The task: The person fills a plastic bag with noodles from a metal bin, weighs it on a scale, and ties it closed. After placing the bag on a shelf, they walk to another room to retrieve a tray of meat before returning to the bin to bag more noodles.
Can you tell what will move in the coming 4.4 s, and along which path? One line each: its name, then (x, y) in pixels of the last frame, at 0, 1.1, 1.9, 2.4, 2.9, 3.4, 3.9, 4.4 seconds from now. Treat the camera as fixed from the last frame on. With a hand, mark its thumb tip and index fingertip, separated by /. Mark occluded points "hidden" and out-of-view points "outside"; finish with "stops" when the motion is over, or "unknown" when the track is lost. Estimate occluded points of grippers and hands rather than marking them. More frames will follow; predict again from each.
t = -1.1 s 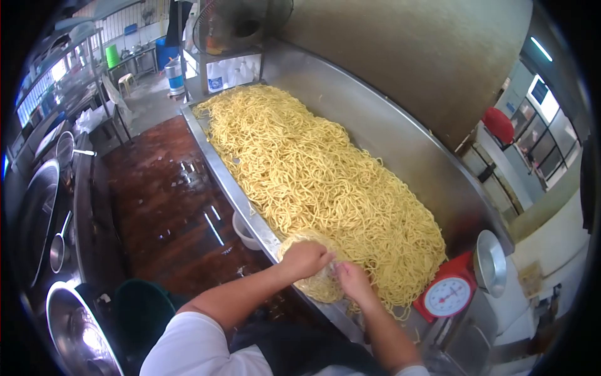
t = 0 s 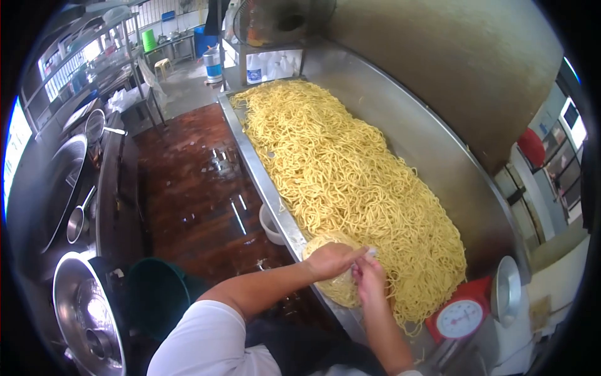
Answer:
left hand: (351, 260)/(362, 247) (348, 265)/(344, 260) (353, 267)/(350, 273) (353, 262)/(347, 265) (354, 274)/(363, 266) (354, 270)/(362, 259) (351, 269)/(358, 259) (359, 269)/(356, 266)
right hand: (358, 256)/(358, 250) (354, 267)/(356, 263) (351, 270)/(352, 269) (355, 265)/(353, 269) (361, 273)/(358, 280) (372, 257)/(368, 265) (365, 266)/(363, 273) (367, 266)/(366, 275)

